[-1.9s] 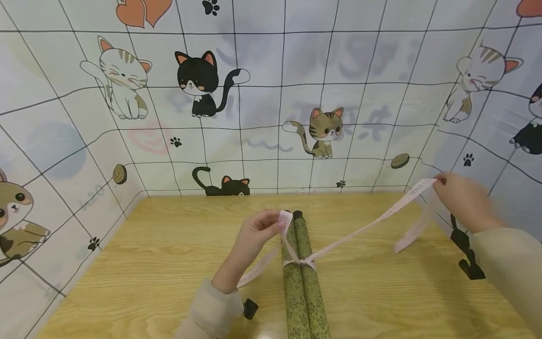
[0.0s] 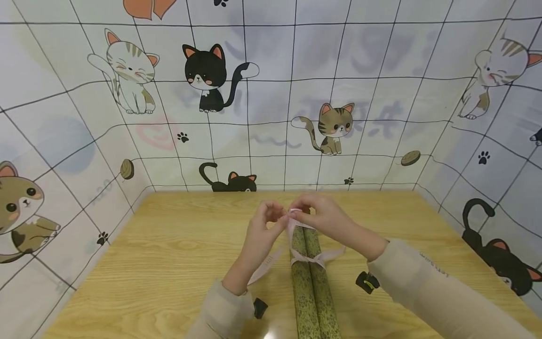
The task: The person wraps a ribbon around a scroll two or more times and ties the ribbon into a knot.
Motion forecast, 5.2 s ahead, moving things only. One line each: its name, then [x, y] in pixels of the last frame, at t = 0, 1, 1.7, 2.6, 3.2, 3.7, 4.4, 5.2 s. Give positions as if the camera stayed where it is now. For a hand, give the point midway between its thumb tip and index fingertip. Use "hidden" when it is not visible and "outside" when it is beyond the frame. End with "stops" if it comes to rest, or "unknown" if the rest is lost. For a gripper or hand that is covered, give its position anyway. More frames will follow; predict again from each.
pink ribbon: [307, 258] [306, 255] [306, 245] [311, 261] [294, 256] [294, 254] [300, 259] [302, 264]
left hand: [288, 212] [270, 248] [276, 221] [316, 227] [303, 226] [297, 224] [294, 224] [289, 221]
right hand: [293, 215] [301, 214] [311, 205] [310, 217] [303, 250] [310, 279] [341, 273] [450, 283]

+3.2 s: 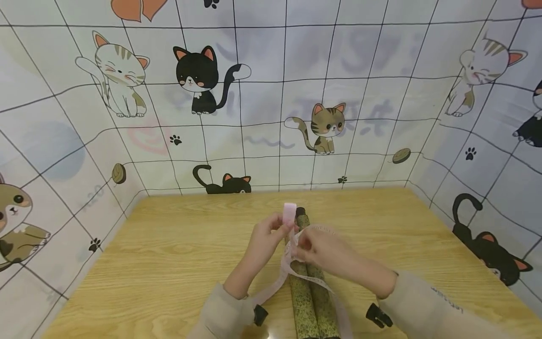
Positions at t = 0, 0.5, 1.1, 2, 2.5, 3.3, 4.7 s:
pink ribbon: [290, 256] [290, 254] [296, 258] [298, 264] [298, 264] [292, 261] [313, 259]
left hand: [298, 225] [293, 223] [289, 224] [284, 221] [282, 223] [248, 254] [310, 257]
right hand: [299, 249] [307, 278] [337, 271] [441, 277] [396, 259] [301, 253] [313, 242]

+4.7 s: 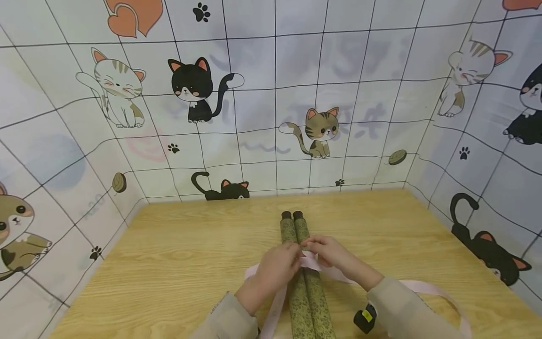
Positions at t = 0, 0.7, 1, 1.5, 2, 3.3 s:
right hand: [309, 245] [308, 250] [308, 252] [305, 255] [308, 251] unknown

